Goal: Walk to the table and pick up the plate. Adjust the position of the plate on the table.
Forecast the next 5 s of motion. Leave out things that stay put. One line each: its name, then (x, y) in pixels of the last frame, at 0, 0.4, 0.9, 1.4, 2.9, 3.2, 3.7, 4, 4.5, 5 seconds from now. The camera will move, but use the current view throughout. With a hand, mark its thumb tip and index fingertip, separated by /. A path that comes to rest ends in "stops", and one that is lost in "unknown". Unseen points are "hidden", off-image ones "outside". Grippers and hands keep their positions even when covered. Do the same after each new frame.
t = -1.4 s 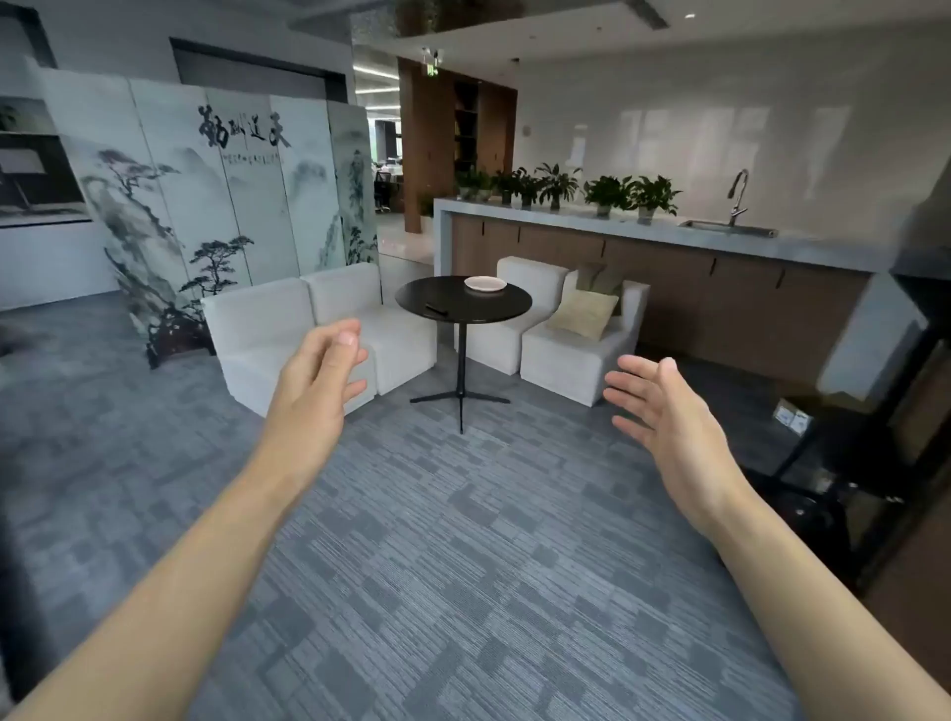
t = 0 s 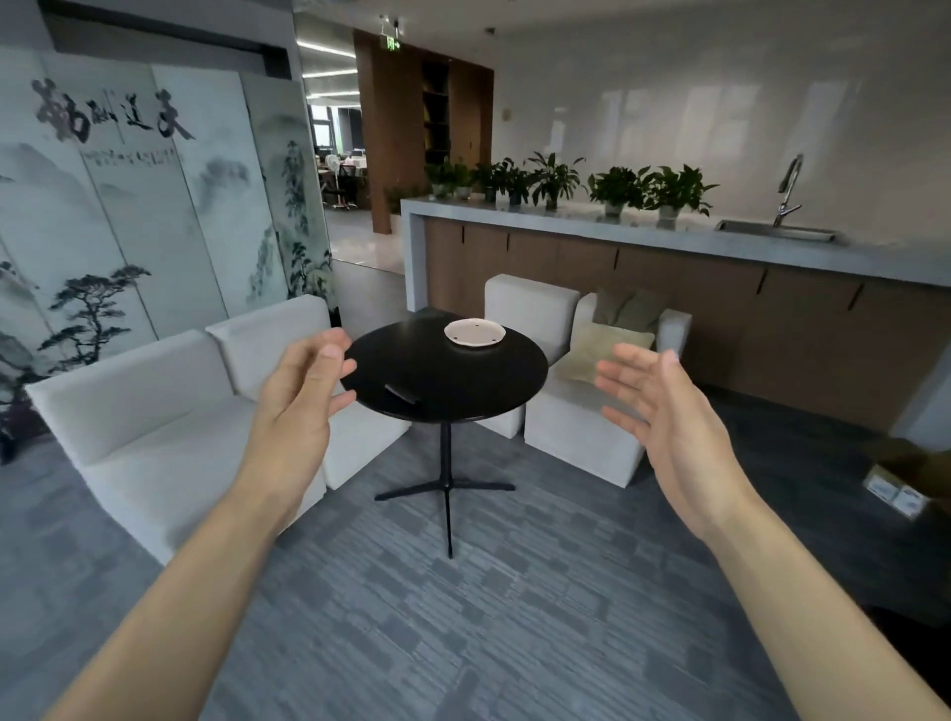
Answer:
pale pink scalloped plate: (474, 332) (474, 332) (474, 332) (474, 332) (472, 329) (463, 325) (450, 339) (443, 353) stops
left hand: (328, 343)/(354, 336) (387, 278)/(398, 275) (405, 239)/(411, 239) (413, 243)/(418, 244) (443, 329)/(446, 326) (432, 327)/(434, 324) (415, 338)/(420, 333) (409, 350)/(414, 346) stops
right hand: (667, 353)/(613, 346) (577, 282)/(553, 284) (519, 231)/(510, 244) (495, 234)/(493, 247) (502, 327)/(498, 326) (493, 323)/(489, 321) (483, 335)/(481, 335) (477, 350)/(474, 350) stops

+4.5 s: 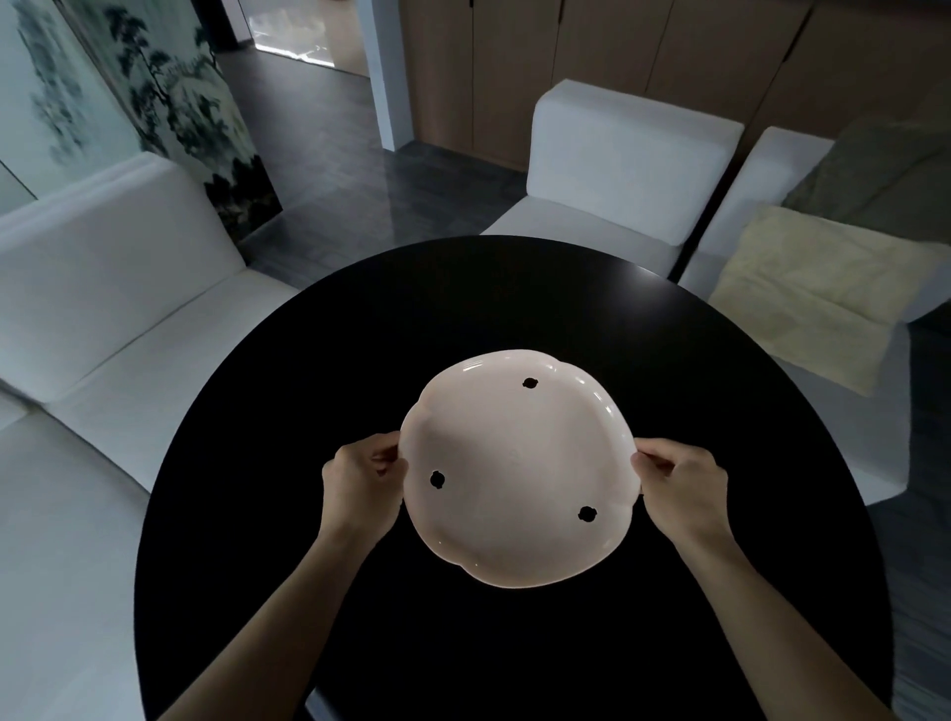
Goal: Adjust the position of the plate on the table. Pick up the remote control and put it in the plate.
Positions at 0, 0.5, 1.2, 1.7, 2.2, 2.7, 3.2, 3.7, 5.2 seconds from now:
black remote control: (322, 709) (322, 709) (322, 709) outside (428, 580) (493, 388) (513, 405) (512, 413) (526, 406)
left hand: (396, 466)/(418, 448) (400, 456)/(399, 468) outside/(320, 693) outside/(406, 696) (352, 637)/(385, 581) (439, 426)/(450, 375) (468, 422)/(479, 391) (470, 432)/(480, 388) (449, 346)/(453, 336)
right hand: (645, 455)/(632, 446) (632, 446)/(634, 436) outside outside (453, 639)/(436, 606) (541, 392)/(554, 351) (553, 417)/(548, 385) (545, 420)/(548, 398) (617, 434)/(648, 405)

